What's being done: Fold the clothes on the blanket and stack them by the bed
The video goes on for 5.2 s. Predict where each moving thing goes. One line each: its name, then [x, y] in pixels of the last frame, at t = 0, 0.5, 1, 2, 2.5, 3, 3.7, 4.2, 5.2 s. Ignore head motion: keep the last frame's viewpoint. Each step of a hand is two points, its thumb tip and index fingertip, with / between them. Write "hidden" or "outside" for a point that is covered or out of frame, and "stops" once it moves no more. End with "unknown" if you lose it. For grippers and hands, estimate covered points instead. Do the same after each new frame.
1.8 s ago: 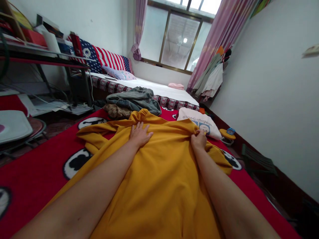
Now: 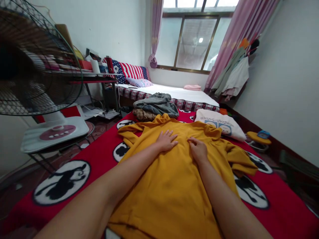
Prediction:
mustard yellow long-sleeved shirt: [172, 169] [167, 168] [165, 168] [179, 177] [192, 177] [185, 170] [186, 171] [186, 171] [190, 165]
left hand: [178, 143]/[177, 136] [134, 136]/[131, 128] [144, 102]/[146, 100] [133, 173]/[127, 173] outside [180, 147]/[177, 137] [180, 148]/[177, 139] [180, 148]/[178, 139] [182, 148]/[181, 140]
right hand: [190, 144]/[186, 140] [189, 139]/[186, 136] [186, 141]/[183, 138] [188, 137]/[186, 137] [193, 138]/[188, 132] [196, 136]/[201, 134] [207, 129]/[204, 131] [210, 127]/[210, 120] [183, 119]/[185, 119]

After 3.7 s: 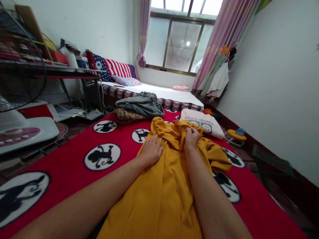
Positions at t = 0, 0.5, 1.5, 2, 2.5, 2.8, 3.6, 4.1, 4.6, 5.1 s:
mustard yellow long-sleeved shirt: [168, 171] [169, 171] [173, 164] [171, 165] [173, 165] [170, 167] [167, 175] [164, 166] [159, 169] [164, 177]
left hand: [163, 148]/[161, 139] [163, 147]/[162, 139] [164, 148]/[164, 140] [164, 148]/[166, 138] [164, 149]/[168, 140] [164, 149]/[168, 140] [154, 133]/[153, 127] [159, 125]/[159, 121] [155, 125]/[151, 119] [143, 147]/[145, 141]
right hand: [189, 128]/[186, 130] [191, 125]/[191, 118] [168, 119]/[170, 118] [174, 119]/[173, 117] [162, 122]/[165, 118] [164, 122]/[163, 120] [177, 159]/[171, 151] [157, 174]/[152, 173] [167, 162]/[160, 154] [178, 156]/[182, 149]

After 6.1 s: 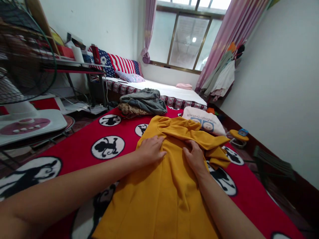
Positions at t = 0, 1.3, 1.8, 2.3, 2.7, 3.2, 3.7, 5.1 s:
mustard yellow long-sleeved shirt: [169, 169] [175, 167] [173, 167] [169, 167] [171, 161] [169, 165] [164, 168] [165, 165]
left hand: [164, 151]/[163, 142] [169, 143]/[171, 137] [167, 132]/[168, 130] unknown

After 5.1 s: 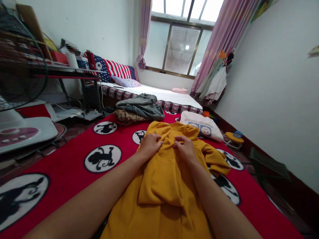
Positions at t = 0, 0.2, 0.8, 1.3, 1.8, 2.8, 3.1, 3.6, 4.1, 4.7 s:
mustard yellow long-sleeved shirt: [164, 174] [164, 172] [165, 168] [165, 167] [168, 172] [165, 168] [161, 178] [170, 181] [174, 181] [170, 189]
left hand: [164, 142]/[163, 140] [161, 138]/[163, 140] [155, 135]/[157, 139] [153, 136]/[153, 132] [154, 137]/[154, 133] [147, 138]/[149, 134] [158, 139]/[166, 133] [162, 144]/[164, 137] [166, 144]/[173, 140] [166, 147]/[165, 135]
right hand: [175, 141]/[173, 138] [176, 136]/[174, 129] [169, 125]/[167, 124] [164, 122]/[164, 122] [173, 130]/[174, 126] [153, 191]/[152, 192] [155, 184]/[151, 177] [210, 157]/[213, 149] [246, 123]/[237, 120] [204, 178]/[203, 165]

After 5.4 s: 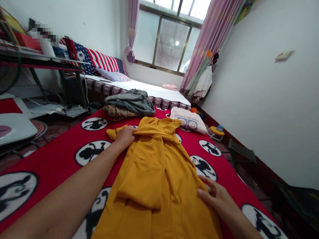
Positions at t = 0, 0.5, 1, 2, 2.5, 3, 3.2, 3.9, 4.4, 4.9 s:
mustard yellow long-sleeved shirt: [157, 173] [148, 166] [151, 165] [148, 157] [151, 158] [150, 158] [150, 159] [150, 161] [147, 165] [147, 168]
left hand: [133, 135]/[139, 132] [130, 106]/[131, 100] [166, 153]/[163, 152] [143, 122]/[145, 121] [136, 124]/[135, 118] [137, 127]/[138, 127] [137, 126]/[138, 127] [137, 126]/[138, 127] [123, 123]/[118, 114] [118, 114]/[117, 114]
right hand: [196, 188]/[192, 175] [152, 220]/[149, 180] [176, 133]/[175, 131] [153, 125]/[153, 123] [166, 122]/[172, 116] [166, 120]/[172, 114] [166, 121]/[168, 115] [156, 125]/[157, 123] [155, 132]/[154, 131] unknown

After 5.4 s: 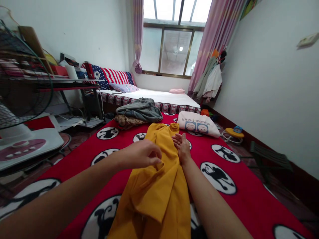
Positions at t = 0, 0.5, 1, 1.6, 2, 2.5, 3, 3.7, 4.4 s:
left hand: [158, 163]/[160, 163] [155, 172]/[163, 162] [155, 165]/[162, 167] [167, 158]/[164, 159] [160, 147]/[156, 143] [157, 154]/[159, 150] [155, 234]/[153, 213] [163, 162]/[168, 153] [155, 137]/[155, 139]
right hand: [184, 132]/[177, 135] [176, 134]/[174, 135] [175, 139]/[173, 137] unknown

